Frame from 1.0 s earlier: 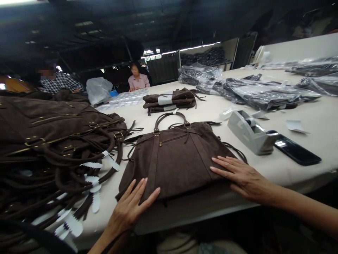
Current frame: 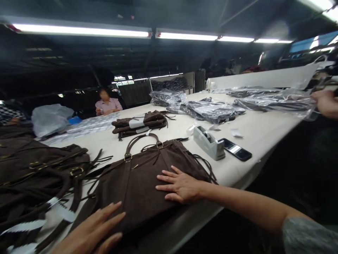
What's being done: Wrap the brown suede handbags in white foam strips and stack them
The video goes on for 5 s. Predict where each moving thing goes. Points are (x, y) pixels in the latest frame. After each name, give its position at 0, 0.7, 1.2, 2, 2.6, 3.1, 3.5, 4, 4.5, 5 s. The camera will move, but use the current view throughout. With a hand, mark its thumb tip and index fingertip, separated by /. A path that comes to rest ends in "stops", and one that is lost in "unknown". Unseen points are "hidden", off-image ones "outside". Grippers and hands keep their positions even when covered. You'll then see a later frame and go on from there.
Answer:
brown suede handbag: (148, 185) (145, 186) (146, 184) (156, 184) (162, 182) (160, 184) (157, 185) (153, 185) (150, 189) (152, 186)
left hand: (117, 229)/(130, 207) (169, 189)/(170, 172) (170, 190)/(171, 173) (172, 193)/(171, 174) (128, 189)/(124, 176) (100, 206)/(94, 212) (88, 215)/(96, 210) (95, 209)/(98, 207) (89, 238)/(95, 237) (75, 245)/outside
right hand: (165, 201)/(157, 188) (176, 152)/(176, 150) unknown

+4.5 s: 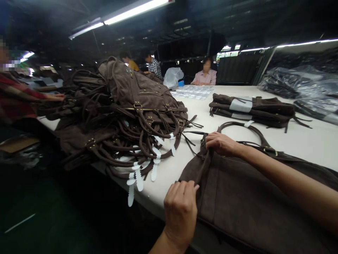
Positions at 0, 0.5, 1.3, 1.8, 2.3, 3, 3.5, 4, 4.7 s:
brown suede handbag: (259, 201) (250, 194) (252, 199) (246, 192) (275, 197) (284, 199) (281, 198) (266, 204) (242, 190)
left hand: (191, 184)/(193, 186) (179, 175)/(179, 185) (212, 175)/(208, 161) (201, 174)/(202, 165) (238, 175)/(234, 164) (273, 203)/(307, 205) (276, 205)/(308, 206) (289, 219)/(300, 207) (297, 224)/(299, 208)
right hand: (213, 147)/(209, 152) (194, 144)/(194, 146) (198, 140)/(199, 137) (320, 215)/(322, 194) (311, 213)/(313, 193) (313, 184)/(304, 178) (318, 182)/(306, 181) unknown

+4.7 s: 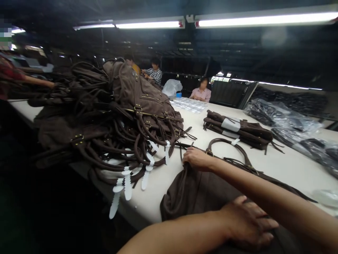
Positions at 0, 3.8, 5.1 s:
brown suede handbag: (232, 205) (265, 216) (264, 227)
left hand: (279, 240)/(279, 225) outside/(305, 248) outside

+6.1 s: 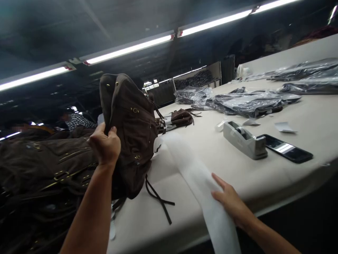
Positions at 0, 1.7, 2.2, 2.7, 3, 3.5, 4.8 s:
brown suede handbag: (131, 133) (169, 131) (182, 162) (177, 164) (177, 164) (181, 166) (184, 178)
white foam strip: (203, 183) hidden hidden (225, 194) (216, 188) (207, 214) (202, 249)
left hand: (115, 128)/(112, 123) (153, 131)/(153, 120) (186, 176)/(194, 165) (180, 168)/(187, 155) (180, 168)/(187, 153) (187, 172)/(196, 160) (193, 211)/(201, 196)

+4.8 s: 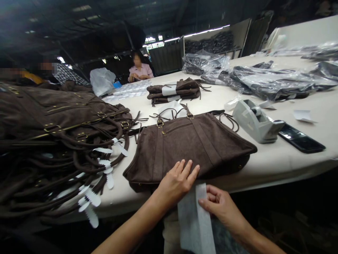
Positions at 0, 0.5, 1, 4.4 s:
brown suede handbag: (184, 150) (177, 151) (182, 150) (182, 150)
left hand: (189, 178)/(198, 168) (183, 179)/(197, 170) (188, 189)/(192, 172) (183, 158)/(187, 147)
right hand: (198, 200)/(197, 198) (246, 159)/(234, 144) (240, 170)/(230, 155) unknown

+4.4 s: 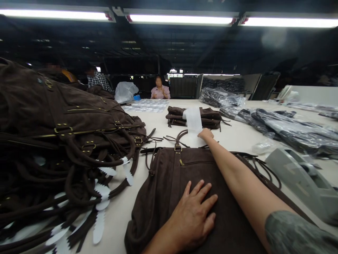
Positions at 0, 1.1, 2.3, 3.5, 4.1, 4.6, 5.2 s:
white foam strip: hidden (196, 172) (221, 226) (219, 212) (209, 184) (207, 193) (204, 191)
left hand: (216, 218)/(219, 197) (212, 213)/(218, 198) (211, 212)/(220, 201) unknown

